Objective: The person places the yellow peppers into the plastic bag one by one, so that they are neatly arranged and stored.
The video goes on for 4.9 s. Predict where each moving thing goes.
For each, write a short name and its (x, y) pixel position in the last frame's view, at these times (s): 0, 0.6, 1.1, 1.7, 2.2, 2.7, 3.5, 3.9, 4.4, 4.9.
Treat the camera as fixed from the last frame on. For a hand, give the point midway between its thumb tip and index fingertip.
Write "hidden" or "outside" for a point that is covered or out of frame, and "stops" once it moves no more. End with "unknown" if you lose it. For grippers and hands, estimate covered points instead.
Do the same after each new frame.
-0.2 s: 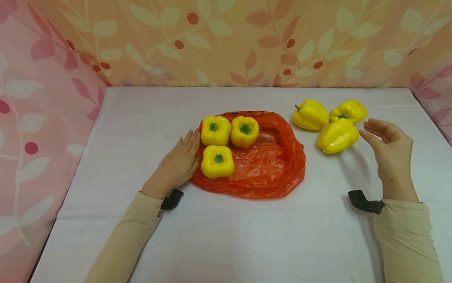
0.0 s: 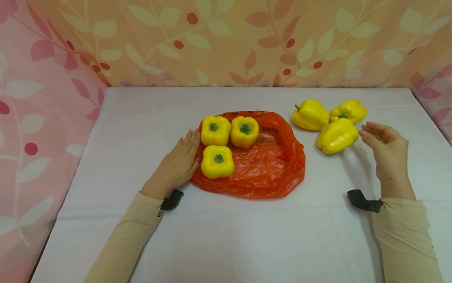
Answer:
yellow bell pepper: (338, 137) (337, 136) (334, 137) (326, 140) (323, 140) (322, 140) (326, 136) (324, 133) (315, 133) (302, 136)
right hand: (365, 126) (355, 131) (350, 134) (335, 133) (329, 136) (328, 135) (333, 132) (332, 131) (324, 132) (309, 135)

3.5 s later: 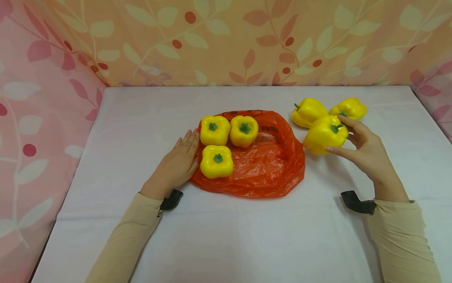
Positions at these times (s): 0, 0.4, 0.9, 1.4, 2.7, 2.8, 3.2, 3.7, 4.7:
yellow bell pepper: (326, 134) (324, 131) (315, 132) (302, 134) (264, 150) (262, 150) (253, 154) (247, 157) (246, 156)
right hand: (333, 131) (331, 129) (323, 131) (309, 134) (268, 148) (265, 150) (255, 155) (247, 157) (251, 158)

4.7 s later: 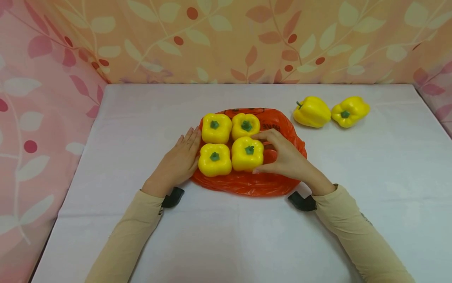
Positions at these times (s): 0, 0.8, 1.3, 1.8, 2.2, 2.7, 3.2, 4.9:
right hand: (252, 156) (252, 156) (252, 155) (255, 153) (262, 149) (281, 136) (295, 121) (311, 104)

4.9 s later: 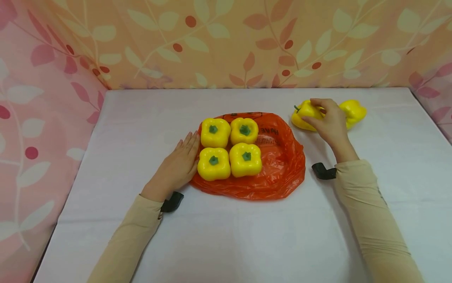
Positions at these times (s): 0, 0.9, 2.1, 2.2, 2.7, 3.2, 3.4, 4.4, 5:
yellow bell pepper: (309, 116) (311, 115) (301, 114) (299, 114) (284, 121) (274, 129) (274, 129) (273, 134) (273, 133)
right hand: (308, 107) (312, 108) (314, 104) (313, 104) (298, 110) (286, 117) (286, 118) (280, 127) (281, 128)

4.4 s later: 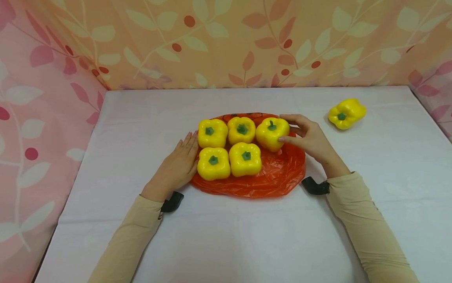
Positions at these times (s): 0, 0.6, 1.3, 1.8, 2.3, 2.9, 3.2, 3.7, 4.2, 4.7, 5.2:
right hand: (279, 126) (281, 128) (281, 126) (281, 126) (281, 127) (281, 127) (282, 126) (283, 125) (287, 123) (295, 122) (304, 122)

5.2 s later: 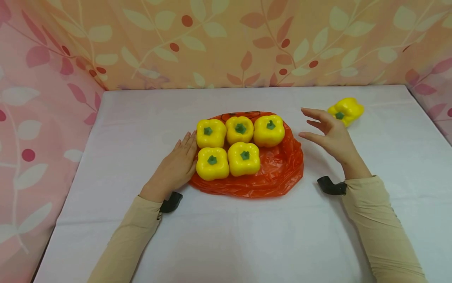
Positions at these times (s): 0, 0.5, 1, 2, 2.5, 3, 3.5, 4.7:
right hand: (302, 121) (312, 121) (327, 118) (358, 112) stops

